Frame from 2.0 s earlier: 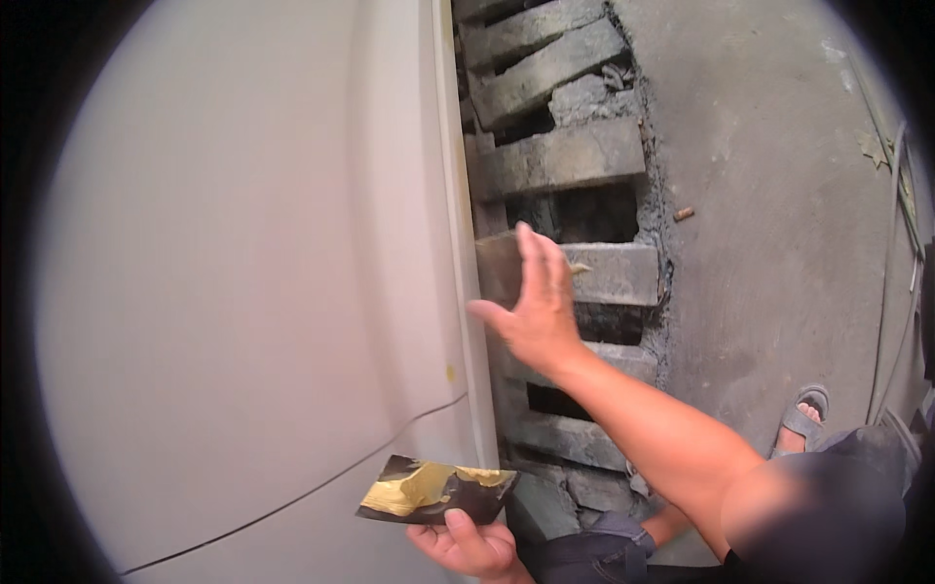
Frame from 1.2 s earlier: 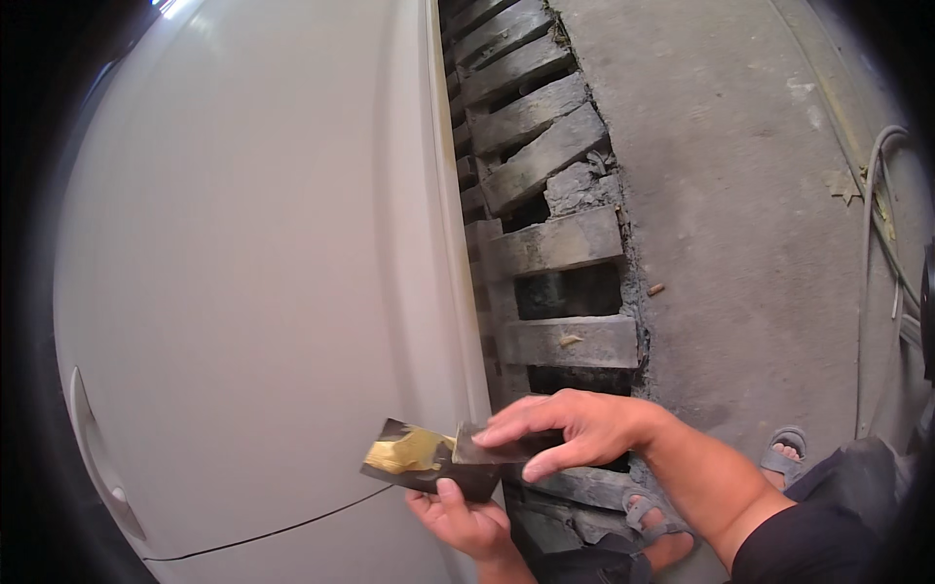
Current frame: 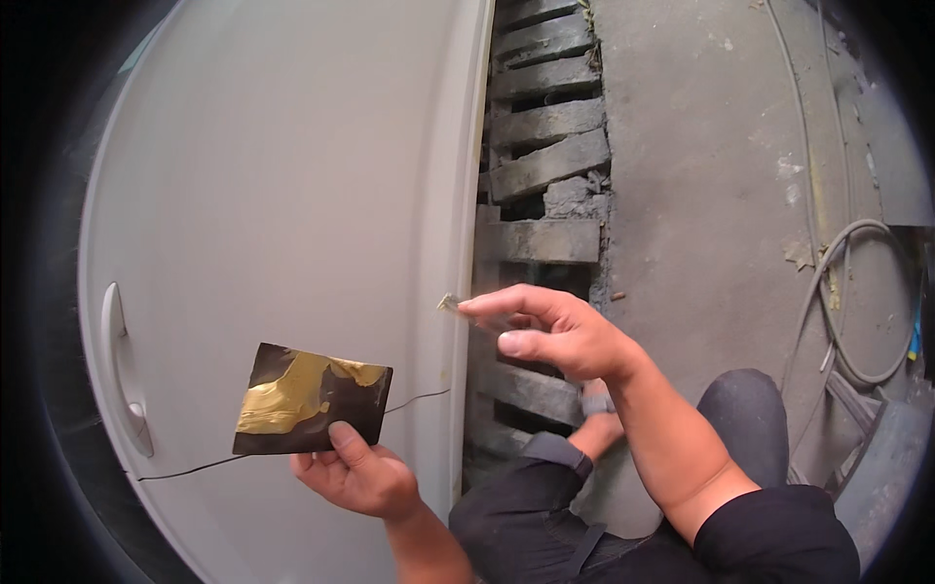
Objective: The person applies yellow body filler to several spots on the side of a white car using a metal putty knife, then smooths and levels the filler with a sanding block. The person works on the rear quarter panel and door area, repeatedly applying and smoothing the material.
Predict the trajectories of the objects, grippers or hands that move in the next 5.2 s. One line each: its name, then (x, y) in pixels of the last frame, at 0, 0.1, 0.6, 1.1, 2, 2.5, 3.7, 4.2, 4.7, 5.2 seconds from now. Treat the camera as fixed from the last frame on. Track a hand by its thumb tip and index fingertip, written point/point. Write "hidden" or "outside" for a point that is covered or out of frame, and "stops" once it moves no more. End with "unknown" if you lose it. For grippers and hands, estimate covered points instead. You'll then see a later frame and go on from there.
dark metal plate with yellow filler: (311, 400) (317, 380) (389, 205) (396, 165) (364, 172) (357, 175) (362, 179) (372, 180) (386, 199) (435, 235)
gray metal putty scraper: (489, 320) (497, 300) (497, 220) (503, 157) (487, 197) hidden (455, 190) (486, 186) (460, 191) (484, 154)
left hand: (336, 427)/(302, 413) (335, 405)/(303, 387) (385, 234)/(369, 211) (406, 187)/(385, 179) (373, 176)/(347, 166) (367, 176)/(338, 171) (370, 178)/(342, 173) (377, 181)/(355, 174) (387, 201)/(367, 202) (426, 237)/(421, 227)
right hand: (504, 345)/(472, 309) (525, 311)/(490, 278) (515, 260)/(482, 219) (522, 191)/(494, 171) (481, 174)/(466, 186) (462, 177)/(456, 190) (456, 185)/(454, 194) (494, 186)/(480, 191) (476, 214)/(451, 185) (502, 139)/(472, 150)

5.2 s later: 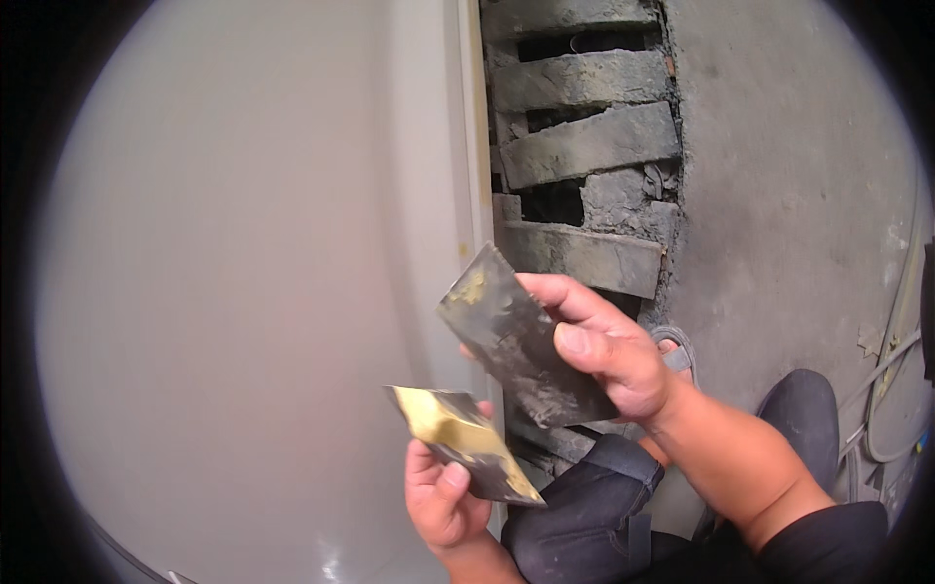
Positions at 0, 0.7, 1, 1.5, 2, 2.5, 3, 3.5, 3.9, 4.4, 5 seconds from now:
dark metal plate with yellow filler: (463, 444) (446, 486) (443, 490) (427, 502) (450, 496) (396, 469) (375, 469) (353, 488) (358, 484) stops
gray metal putty scraper: (523, 343) (419, 426) (410, 428) (395, 446) (427, 430) (492, 382) (520, 428) (453, 294) (391, 265) (395, 264) (395, 273)
left hand: (455, 473)/(438, 414) (439, 504)/(416, 452) (434, 506)/(410, 457) (433, 521)/(406, 471) (441, 514)/(423, 463) (407, 505)/(371, 461) (404, 507)/(358, 473) (377, 516)/(333, 493) (379, 507)/(333, 484) stops
right hand: (560, 335)/(494, 296) (415, 300)/(420, 207) (414, 313)/(413, 211) (419, 376)/(352, 317) (428, 413)/(403, 339) (515, 437)/(475, 342) (541, 472)/(509, 472) (483, 339)/(442, 326) (424, 310)/(379, 300) (433, 314)/(381, 300) (424, 317)/(371, 303)

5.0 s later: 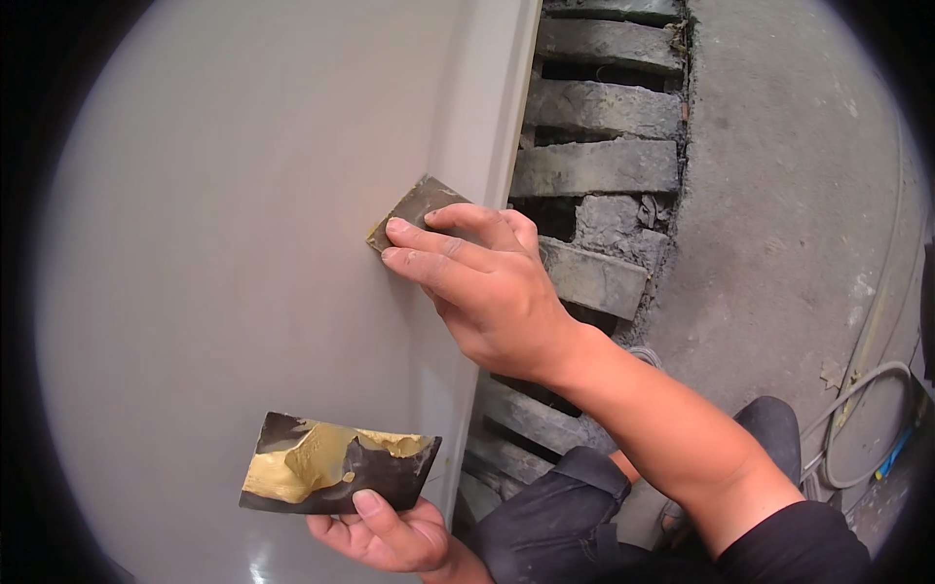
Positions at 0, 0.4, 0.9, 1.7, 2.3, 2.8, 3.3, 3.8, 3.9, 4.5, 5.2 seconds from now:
dark metal plate with yellow filler: (339, 466) (341, 469) (347, 467) (348, 473) (376, 462) (435, 446) (588, 402) (534, 410) (521, 414) (418, 434) (392, 459)
gray metal putty scraper: (428, 228) (422, 232) (429, 230) (423, 238) (509, 445) (660, 363) (670, 479) (673, 459) (666, 465) (737, 380) (655, 398)
left hand: (366, 497)/(305, 463) (368, 500)/(308, 466) (369, 500)/(308, 470) (376, 505)/(317, 474) (392, 500)/(346, 452) (434, 492)/(395, 433) (570, 437)/(560, 373) (523, 457)/(497, 394) (518, 460)/(489, 397) (439, 493)/(385, 429) (441, 519)/(372, 469)
right hand: (444, 284)/(399, 253) (441, 287)/(398, 262) (444, 284)/(404, 262) (437, 292)/(392, 263) (530, 493)/(494, 491) (672, 358)/(642, 330) (680, 467)/(649, 411) (693, 472)/(687, 474) (677, 475)/(650, 499) (731, 437)/(724, 392) (684, 460)/(622, 443)

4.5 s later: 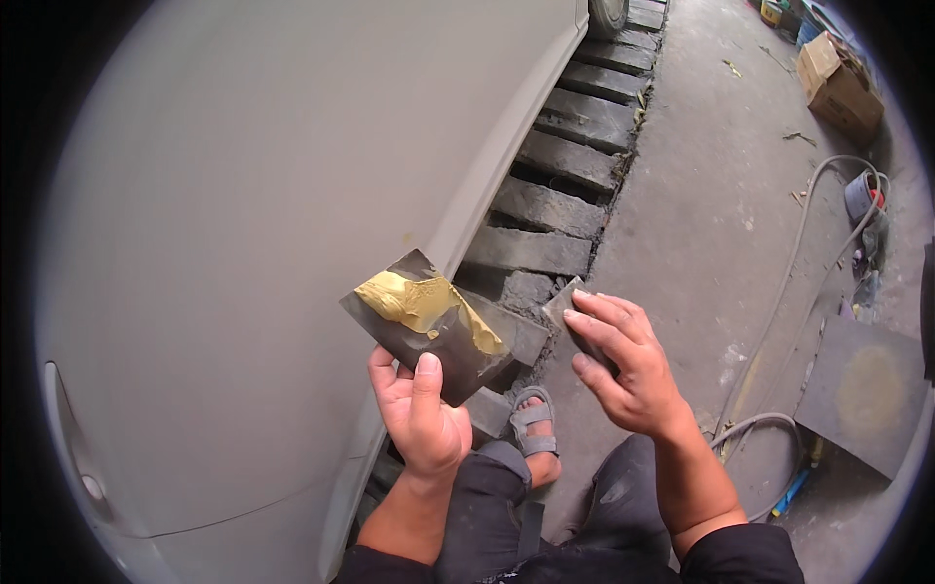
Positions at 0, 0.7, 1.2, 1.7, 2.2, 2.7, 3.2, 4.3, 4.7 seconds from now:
dark metal plate with yellow filler: (425, 324) (410, 332) (527, 345) (520, 350) (520, 346) (510, 356) (511, 358) (479, 326) (483, 336)
gray metal putty scraper: (580, 324) (541, 344) (376, 160) (280, 146) (283, 139) (276, 151) (282, 150) (538, 305) (608, 380)
left hand: (426, 361)/(403, 323) (425, 376)/(392, 341) (499, 366)/(510, 339) (496, 369)/(508, 342) (495, 367)/(506, 339) (492, 368)/(504, 337) (496, 368)/(509, 335) (467, 343)/(464, 313) (466, 366)/(461, 323)
right hand: (583, 363)/(572, 324) (560, 394)/(522, 363) (413, 215)/(358, 175) (319, 203)/(258, 172) (320, 195)/(259, 170) (316, 210)/(259, 178) (321, 213)/(261, 177) (559, 358)/(535, 316) (570, 408)/(542, 384)

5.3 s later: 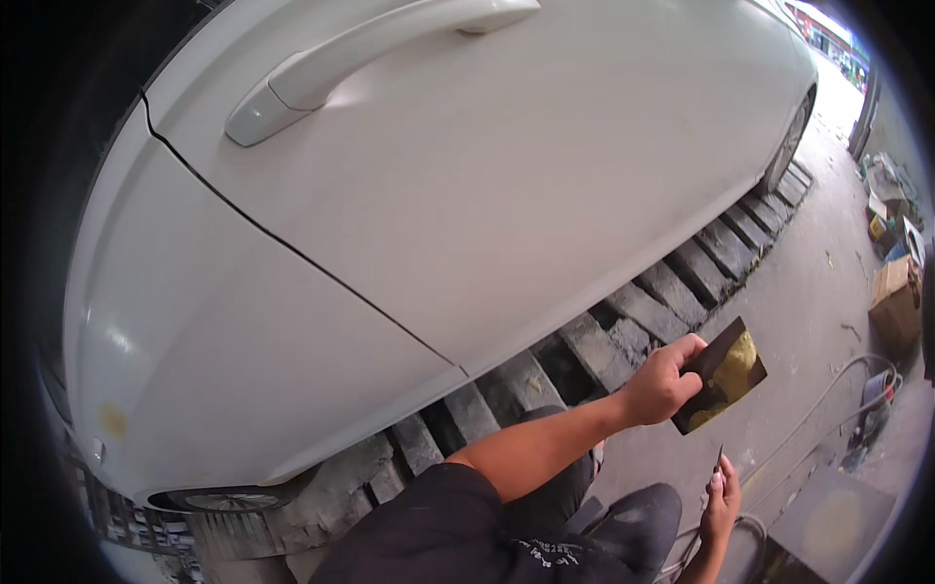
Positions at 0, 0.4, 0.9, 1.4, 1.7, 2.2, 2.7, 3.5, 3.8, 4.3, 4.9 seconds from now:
dark metal plate with yellow filler: (717, 375) (672, 462) (641, 476) (636, 479) (643, 476) (666, 472) (654, 468) (653, 471) (654, 472) (653, 467) (650, 464)
gray metal putty scraper: (720, 467) (685, 512) (658, 506) (645, 508) (645, 507) (642, 525) (646, 511) (644, 510) (644, 512) (646, 506) (643, 502)
left hand: (694, 380)/(708, 366) (650, 468)/(662, 456) (621, 482)/(632, 466) (621, 487)/(628, 469) (629, 485)/(633, 467) (596, 468)/(597, 462) (379, 335)/(350, 286) (520, 200)/(515, 110) (515, 257)/(532, 183) (487, 231)/(490, 150) (506, 210)/(515, 128)
right hand: (715, 477)/(719, 460) (698, 506)/(695, 489) (667, 510)/(683, 482) (649, 511)/(673, 485) (643, 515)/(671, 484) (658, 517)/(683, 488) (656, 507)/(679, 481) (654, 506)/(676, 483) (657, 508)/(679, 485) (656, 504)/(678, 480) (653, 497)/(673, 475)

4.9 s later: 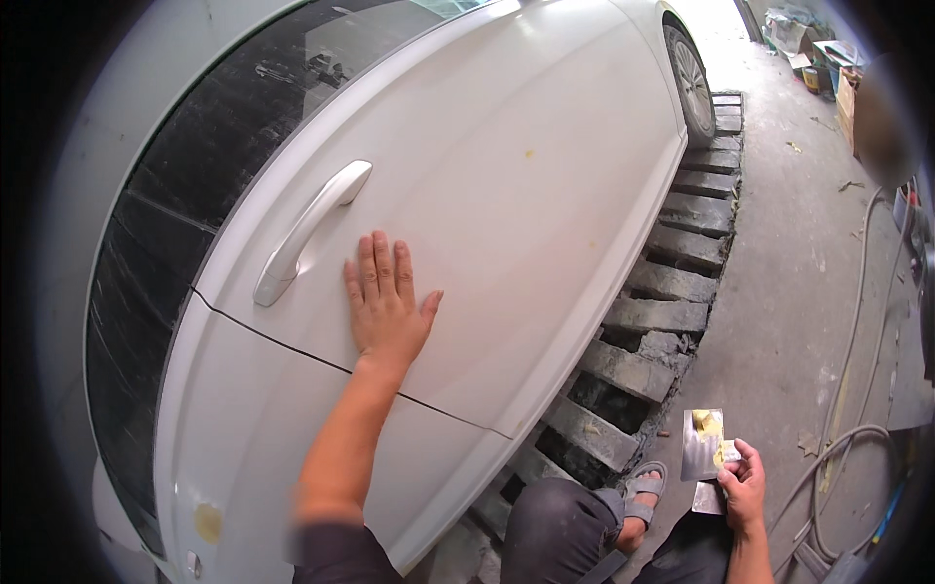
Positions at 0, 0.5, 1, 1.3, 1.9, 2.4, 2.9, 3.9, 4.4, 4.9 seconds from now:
dark metal plate with yellow filler: (703, 444) (705, 443) (705, 438) (697, 438) (685, 434) (682, 513) outside (136, 542) hidden hidden
gray metal putty scraper: (714, 483) (716, 481) (718, 475) (709, 475) (692, 480) (663, 569) hidden hidden hidden hidden
left hand: (433, 295)/(398, 244) (457, 297)/(432, 247) (454, 292)/(428, 243) (440, 293)/(413, 239) (529, 269)/(520, 219) (475, 398)/(504, 363) (385, 583)/(391, 572) (135, 548)/(145, 548) unknown
right hand: (720, 473)/(736, 442) (723, 472)/(737, 440) (724, 464)/(738, 434) (713, 466)/(729, 437) (697, 469)/(715, 442) (677, 557)/(704, 537) unknown

